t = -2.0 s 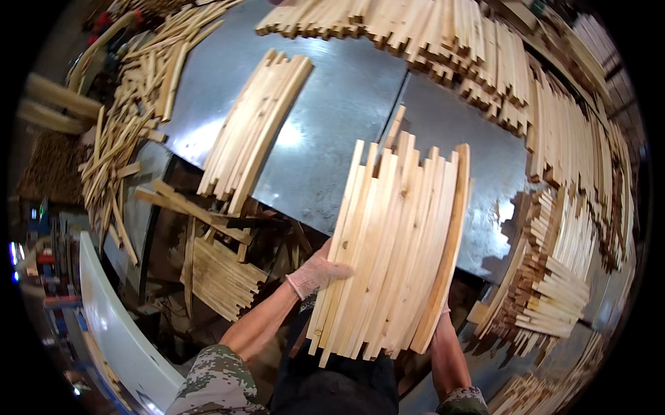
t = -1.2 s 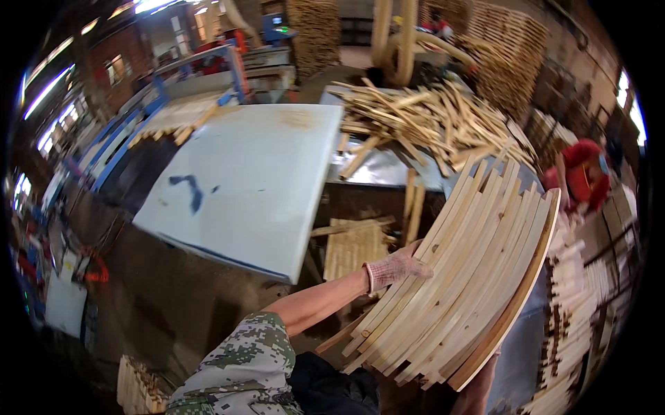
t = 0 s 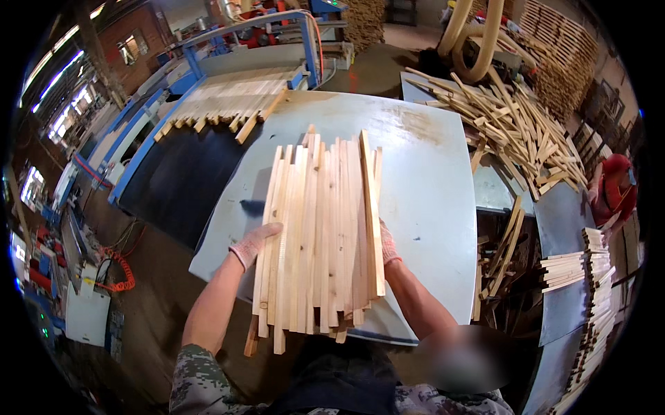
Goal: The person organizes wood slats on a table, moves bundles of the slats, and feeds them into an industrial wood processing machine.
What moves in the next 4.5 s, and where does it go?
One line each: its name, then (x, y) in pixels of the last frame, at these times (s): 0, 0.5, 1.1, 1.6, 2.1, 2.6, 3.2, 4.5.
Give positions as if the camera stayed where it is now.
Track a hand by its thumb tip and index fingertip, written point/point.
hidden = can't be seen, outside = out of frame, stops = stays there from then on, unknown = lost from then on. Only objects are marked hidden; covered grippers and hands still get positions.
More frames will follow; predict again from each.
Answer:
bundle of pale wood slats: (320, 237) (290, 192) (286, 189) (280, 184) (274, 180) (273, 177) (329, 194) (314, 199)
left hand: (280, 225)/(287, 229) (257, 183)/(263, 192) (261, 181)/(262, 182) (262, 192)/(264, 181) (256, 195)/(253, 188) (249, 195)/(253, 180) (345, 216)/(338, 193) (259, 178)/(256, 181)
right hand: (372, 215)/(364, 215) (338, 178)/(335, 180) (344, 196)/(357, 178) (346, 184)/(346, 186) (318, 185)/(339, 197) (309, 190)/(333, 202) (415, 220)/(429, 231) (418, 202)/(437, 206)

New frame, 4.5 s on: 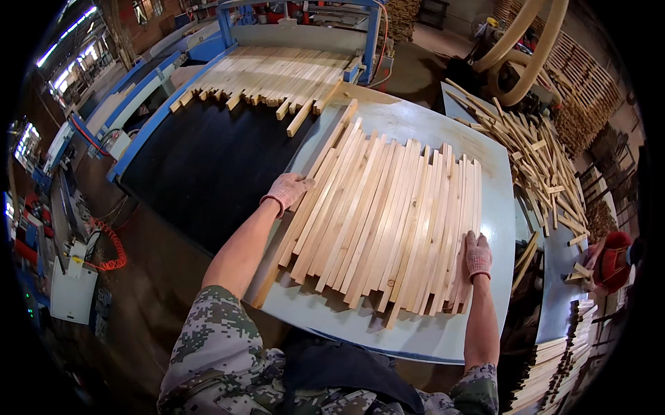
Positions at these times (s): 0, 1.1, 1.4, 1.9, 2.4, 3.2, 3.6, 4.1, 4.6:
bundle of pale wood slats: (382, 220) (377, 215) (392, 217) (404, 220) (386, 220) (371, 226) stops
left hand: (311, 181)/(302, 182) (272, 255)/(267, 241) (292, 221)/(285, 213) (309, 191)/(299, 183) (310, 202)/(299, 193) (333, 200)/(312, 180) stops
right hand: (469, 233)/(479, 236) (471, 233)/(481, 235) (469, 234)/(478, 238) (467, 231)/(474, 243) (462, 227)/(476, 233) (440, 197)/(452, 186) (448, 199)/(458, 183) (479, 218)/(485, 205) (470, 207)/(481, 204)

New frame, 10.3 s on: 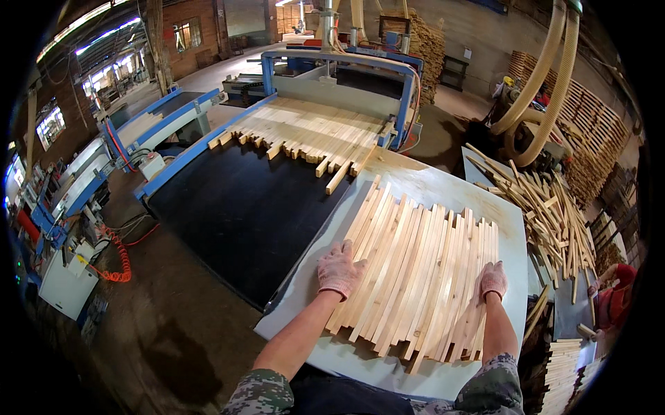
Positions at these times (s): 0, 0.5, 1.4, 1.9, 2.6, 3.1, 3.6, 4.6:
left hand: (364, 262)/(346, 242) (364, 261)/(346, 241) (362, 262)/(346, 242) (363, 262)/(346, 241) (355, 263)/(340, 244) (337, 258)/(327, 236) stops

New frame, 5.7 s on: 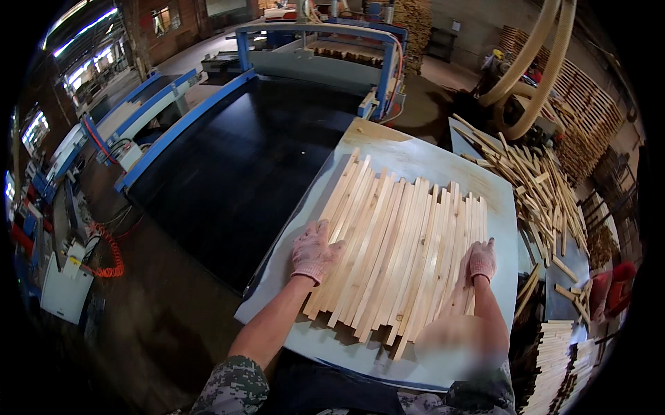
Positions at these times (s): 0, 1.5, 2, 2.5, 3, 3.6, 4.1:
bundle of pale wood slats: (400, 254) (399, 252) (381, 248) (300, 194) (378, 204) hidden hidden
left hand: (339, 244)/(322, 224) (318, 236)/(301, 215) (308, 234)/(286, 217) (254, 172)/(247, 160) (425, 288)/(431, 284) (402, 406)/(400, 402) outside
right hand: (475, 245)/(479, 243) (448, 264)/(452, 275) (423, 255)/(428, 261) (343, 264)/(339, 258) (376, 379)/(375, 375) outside outside

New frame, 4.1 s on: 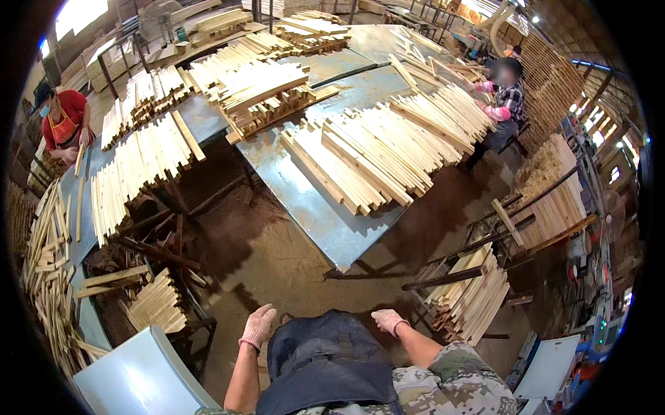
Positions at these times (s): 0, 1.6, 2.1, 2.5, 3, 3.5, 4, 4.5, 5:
bundle of pale wood slats: (338, 166) (351, 150) (343, 167) (345, 162) (348, 157) (345, 163) (354, 185) (363, 202) (336, 190)
left hand: (274, 312)/(271, 306) (354, 176)/(336, 176) (337, 190)/(331, 196) (342, 194)/(330, 198) (331, 184)/(321, 189) (299, 185)/(300, 195) (318, 216)/(323, 218) (334, 230)/(337, 240) (312, 235)/(315, 234)
right hand: (372, 315)/(372, 323) (367, 155)/(374, 159) (413, 201)/(418, 198) (407, 196)/(414, 191) (398, 203)/(402, 197) (385, 172)/(385, 159) (395, 193)/(394, 183) (397, 209)/(395, 210) (376, 181)/(367, 177)

